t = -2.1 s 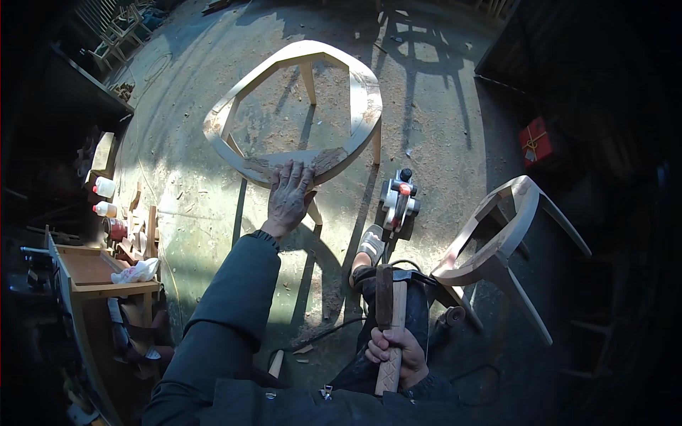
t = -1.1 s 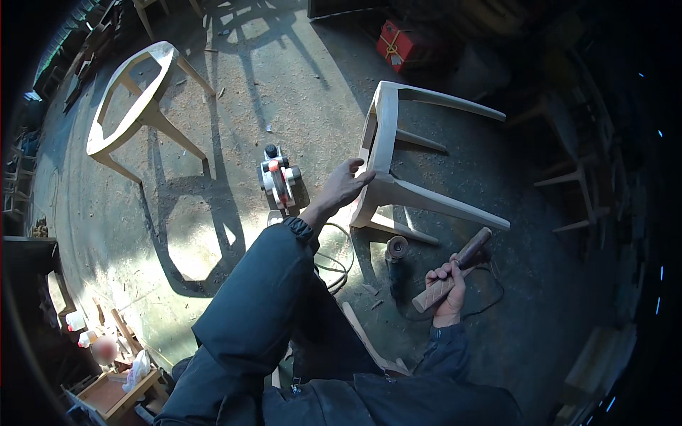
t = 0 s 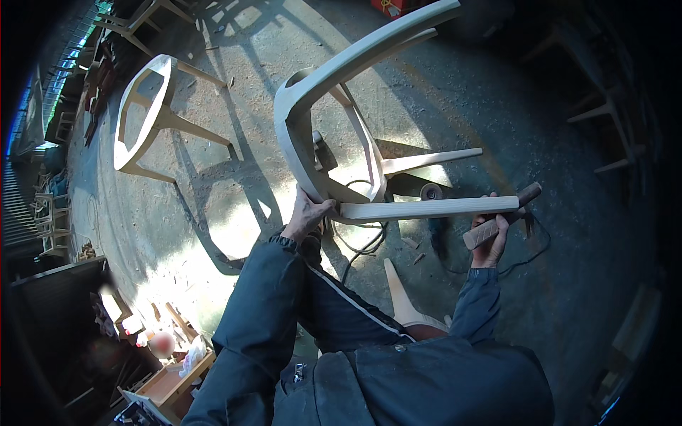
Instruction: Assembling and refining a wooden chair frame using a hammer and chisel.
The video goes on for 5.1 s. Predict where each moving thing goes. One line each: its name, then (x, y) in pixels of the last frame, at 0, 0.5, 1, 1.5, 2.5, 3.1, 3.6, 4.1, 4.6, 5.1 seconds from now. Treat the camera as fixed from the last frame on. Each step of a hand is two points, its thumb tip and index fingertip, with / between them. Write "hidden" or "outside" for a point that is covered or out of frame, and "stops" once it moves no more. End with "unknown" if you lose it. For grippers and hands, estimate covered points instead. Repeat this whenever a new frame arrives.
pale wooden chair frame: (352, 138) (343, 149) (312, 173) (188, 242) (204, 302) (220, 287) (226, 297) (225, 321) stops
wooden-handled claw hammer: (499, 225) (492, 227) (512, 178) (362, 23) (254, 271) (281, 254) (273, 258) (275, 305) (344, 267) (325, 288)
dark-handled chisel: (517, 201) (513, 198) (532, 132) outside (224, 253) (259, 248) (246, 252) (258, 306) (287, 298) (273, 291)
left hand: (335, 200)/(313, 178) (298, 158)/(300, 161) (287, 176)/(289, 175) (210, 254)/(216, 243) (250, 304)/(257, 295) (253, 310)/(237, 308) (270, 285)/(244, 279) (251, 316)/(254, 298) (295, 297)/(287, 291) (278, 282)/(262, 283)
right hand: (499, 215)/(494, 197) (503, 217)/(491, 199) (523, 159)/(508, 142) (326, 2)/outside (248, 282)/(243, 264) (275, 270)/(272, 265) (264, 273)/(261, 268) (284, 328)/(274, 310) (334, 288)/(334, 253) (314, 302)/(318, 272)

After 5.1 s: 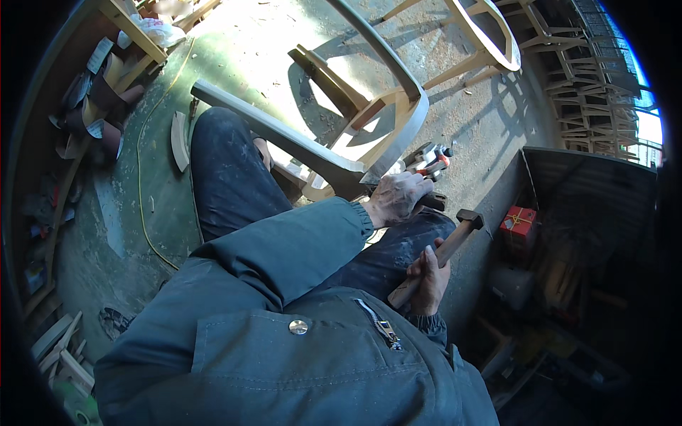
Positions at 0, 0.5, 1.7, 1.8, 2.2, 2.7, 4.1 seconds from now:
wooden-handled claw hammer: (440, 256) (464, 246) (502, 260) (436, 231) (432, 235) (444, 250) (464, 218)
dark-handled chisel: (405, 195) (404, 185) (399, 186) (397, 190) (394, 187) (390, 194) (397, 176)
left hand: (421, 205)/(425, 191) (422, 191)/(422, 180) (421, 195)/(416, 187) (416, 199)/(411, 191) (414, 196)/(409, 189) (408, 203)/(405, 195) (425, 180)/(420, 168)
right hand: (428, 249)/(436, 241) (449, 242)/(460, 235) (471, 242)/(477, 243) (430, 246)/(437, 242) (435, 249)/(442, 244) (415, 256)/(421, 251) (442, 226)/(453, 219)

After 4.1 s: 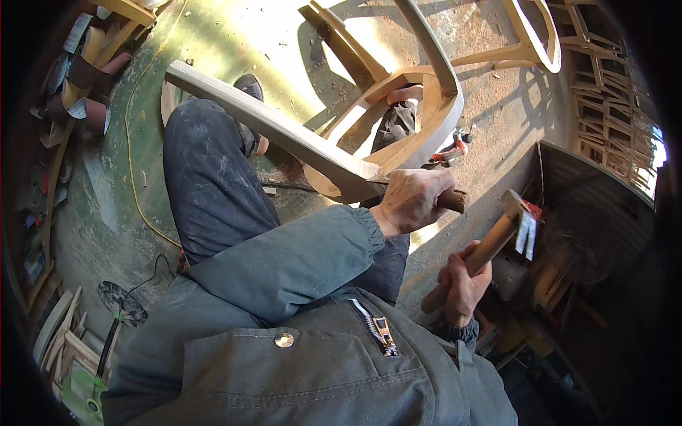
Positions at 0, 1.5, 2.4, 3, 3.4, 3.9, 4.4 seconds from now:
wooden-handled claw hammer: (482, 253) (455, 270) (466, 230) (475, 216) (555, 218) (476, 211) (468, 237)
dark-handled chisel: (419, 192) (404, 214) (430, 175) (430, 166) (429, 167) (425, 171) (423, 187)
left hand: (450, 202)/(447, 188) (435, 230)/(431, 222) (463, 178)/(456, 167) (461, 168)/(453, 155) (461, 173)/(453, 157) (456, 172)/(447, 164) (450, 208)/(446, 206)
right hand: (457, 257)/(470, 250) (429, 272)/(435, 272) (439, 233)/(448, 232) (448, 223)/(458, 219) (535, 207)/(541, 205) (472, 232)/(478, 231) (444, 247)/(449, 246)

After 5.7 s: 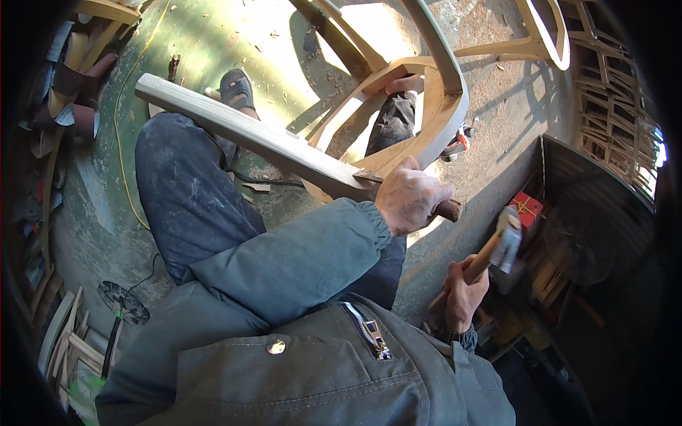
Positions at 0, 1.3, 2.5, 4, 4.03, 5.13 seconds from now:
wooden-handled claw hammer: (480, 264) (514, 279) (494, 253) (514, 287) (525, 296) (476, 258)
dark-handled chisel: (411, 195) (426, 203) (428, 194) (418, 205) (420, 207) (427, 196)
left hand: (439, 204)/(438, 201) (454, 219)/(448, 207) (466, 207)/(455, 194) (453, 224)/(444, 212) (454, 224)/(445, 212) (469, 214)/(454, 201)
right hand: (445, 264)/(453, 266) (478, 271)/(484, 274) (463, 256)/(476, 251) (478, 278)/(489, 278) (499, 280)/(509, 281) (437, 265)/(449, 262)

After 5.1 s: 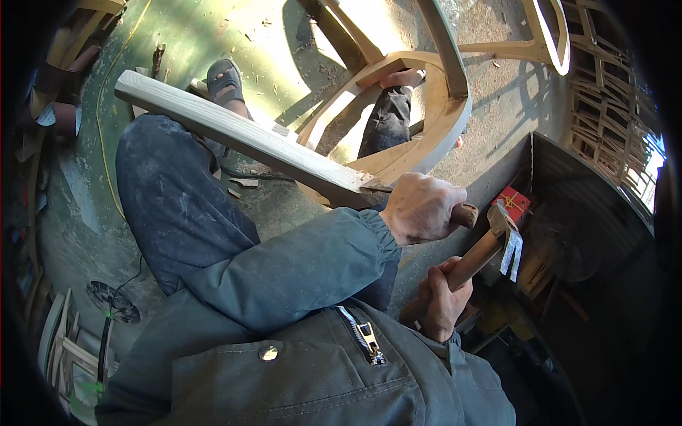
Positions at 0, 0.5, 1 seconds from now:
wooden-handled claw hammer: (471, 264) (469, 256) (493, 286)
right hand: (433, 270)/(444, 266) (444, 268)/(451, 268) (456, 266)/(463, 272)

